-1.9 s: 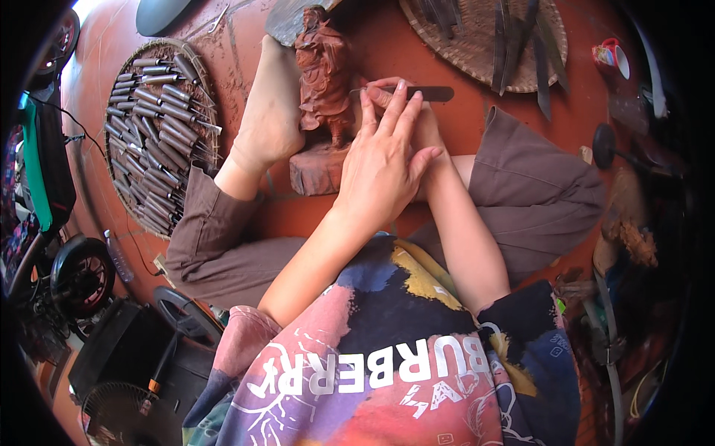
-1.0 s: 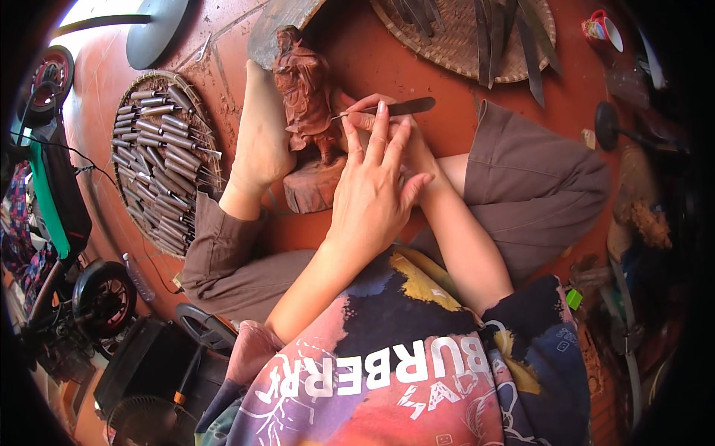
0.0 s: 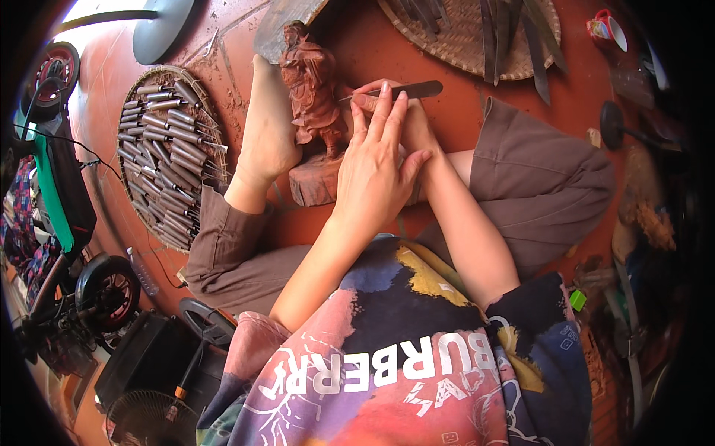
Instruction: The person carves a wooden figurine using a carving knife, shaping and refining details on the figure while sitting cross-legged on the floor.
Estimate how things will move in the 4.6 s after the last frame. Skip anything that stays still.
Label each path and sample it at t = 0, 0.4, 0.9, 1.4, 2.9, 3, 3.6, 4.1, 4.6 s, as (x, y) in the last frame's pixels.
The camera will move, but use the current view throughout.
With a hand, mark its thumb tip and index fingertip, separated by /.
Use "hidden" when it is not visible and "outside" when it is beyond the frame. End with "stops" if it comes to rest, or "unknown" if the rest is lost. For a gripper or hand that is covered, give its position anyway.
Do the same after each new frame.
left hand: (421, 160)/(397, 101) (420, 161)/(397, 103) (423, 154)/(397, 97) (420, 160)/(396, 99) (323, 176)/(329, 159) (323, 176)/(329, 159) (323, 173)/(327, 156) stops
right hand: (360, 96)/(357, 93) (352, 109)/(349, 106) (358, 101)/(355, 99) (356, 99)/(354, 100) (353, 103)/(353, 106) (353, 103)/(352, 106) (354, 100)/(350, 100) (347, 107)/(348, 105) (352, 99)/(353, 100)

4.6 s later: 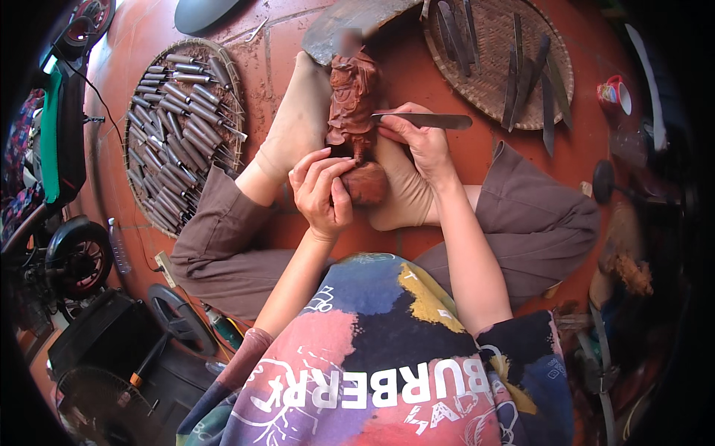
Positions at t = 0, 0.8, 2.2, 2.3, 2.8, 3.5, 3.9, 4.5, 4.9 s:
wide flat steel carving knife: (422, 120) (418, 126) (425, 116) (418, 121) (423, 114) (431, 115) (501, 121) (449, 171) (413, 164)
left hand: (341, 177)/(350, 161) (440, 187)/(427, 131) (444, 171)/(428, 118) (441, 180)/(425, 125) (444, 173)/(431, 120) (427, 204)/(430, 162) (344, 205)/(333, 191) (350, 207)/(330, 188) (371, 194)/(345, 158)
right hand: (386, 117)/(385, 118) (393, 121)/(385, 120) (391, 114)/(383, 115) (385, 117)/(379, 118) (396, 110)/(385, 114) (396, 107)/(401, 106) (467, 112)/(469, 102) (413, 163)/(411, 152) (379, 157)/(389, 146)

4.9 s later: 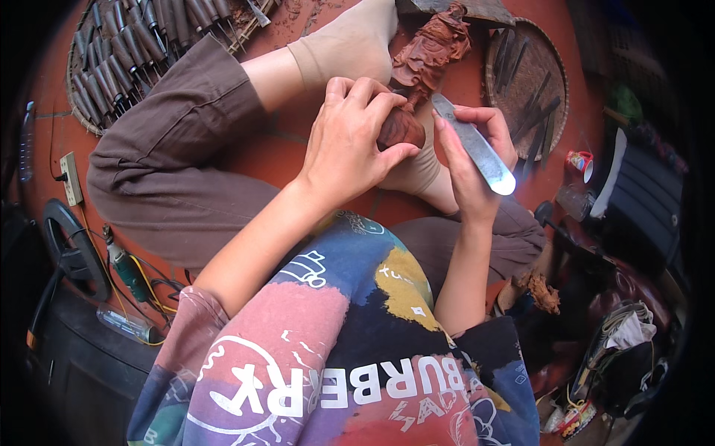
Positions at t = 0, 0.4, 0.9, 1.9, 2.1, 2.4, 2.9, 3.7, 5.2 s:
wide flat steel carving knife: (474, 144) (452, 141) (454, 125) (444, 120) (452, 123) (455, 122) (477, 139) (460, 123) (440, 127)
right hand: (441, 120)/(456, 116) (423, 107)/(440, 116) (423, 98)/(441, 109) (415, 94)/(430, 101) (418, 97)/(432, 103) (421, 99)/(437, 104) (440, 109)/(458, 114) (425, 94)/(438, 106) (413, 96)/(426, 105)

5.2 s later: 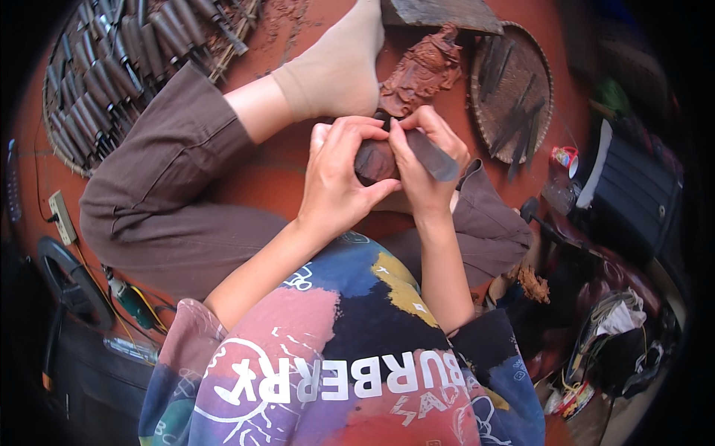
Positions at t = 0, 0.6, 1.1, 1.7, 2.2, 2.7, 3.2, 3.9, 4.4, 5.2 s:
wide flat steel carving knife: (427, 153) (429, 156) (447, 169) (445, 153) (474, 153) (442, 153) (442, 139) (456, 185) (440, 162) (499, 150)
right hand: (399, 122)/(413, 131) (408, 126)/(420, 131) (416, 135)/(430, 141) (410, 121)/(419, 132) (441, 122)/(443, 136) (418, 130)/(422, 123) (417, 125)/(426, 121) (422, 157)/(435, 151) (417, 124)/(413, 128) (476, 132)/(470, 130)

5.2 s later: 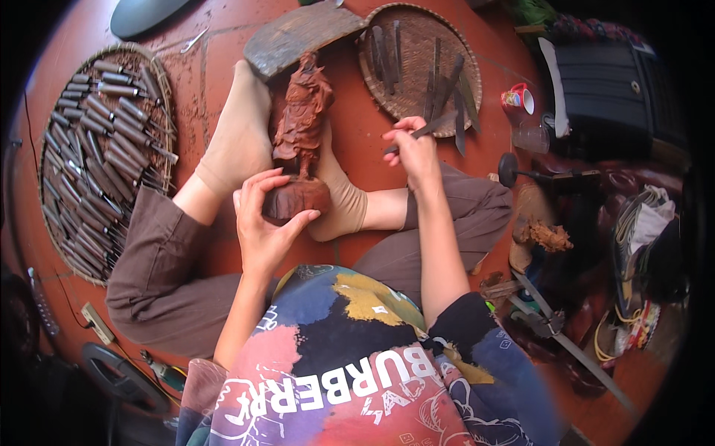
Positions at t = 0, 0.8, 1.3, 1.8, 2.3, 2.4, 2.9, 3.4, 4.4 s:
long narrow steel chisel: hidden hidden (401, 150) (397, 165) (380, 148) (384, 135) (382, 138) (384, 138) (411, 152)
right hand: (394, 127)/(389, 129) (402, 70)/(403, 71) (362, 133)/(355, 125) (329, 149)/(334, 148) (317, 146)/(323, 140) (319, 142)/(325, 137) (318, 143)/(323, 137) (323, 142)/(325, 135) (348, 145)/(344, 145)

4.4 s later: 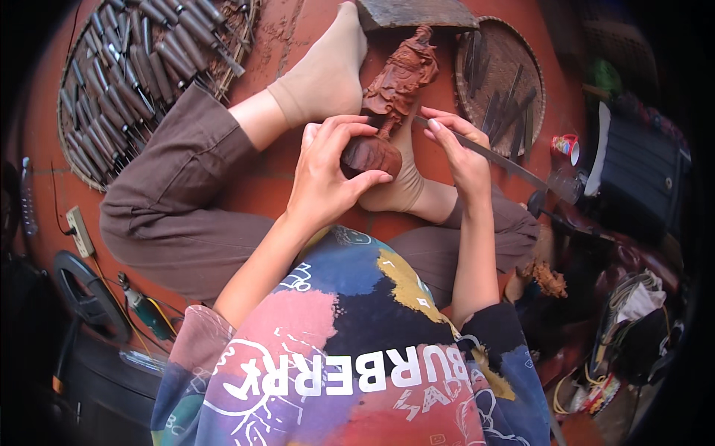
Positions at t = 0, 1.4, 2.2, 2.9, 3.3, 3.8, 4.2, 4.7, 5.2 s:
carved wooden figurine: (393, 98) (389, 92) (387, 85) (384, 88) (382, 86) (383, 86) (380, 84) (376, 86) (372, 82)
long narrow steel chisel: (485, 153) (478, 137) (464, 137) (465, 124) (467, 118) (468, 128) (470, 113) (461, 102) (469, 88)
left hand: (385, 179)/(374, 132) (489, 328)/(518, 245) (411, 170)/(407, 121) (418, 161)/(409, 109) (416, 157)/(407, 107) (412, 157)/(406, 107) (408, 148)/(400, 104) (404, 150)/(408, 101) (394, 141)/(403, 101)
right hand: (431, 122)/(425, 121) (445, 112)/(441, 99) (417, 106)/(415, 101) (414, 101)/(407, 102) (412, 98)/(407, 100) (410, 100)/(408, 102) (407, 97)/(405, 97) (436, 95)/(428, 99) (489, 117)/(492, 126)

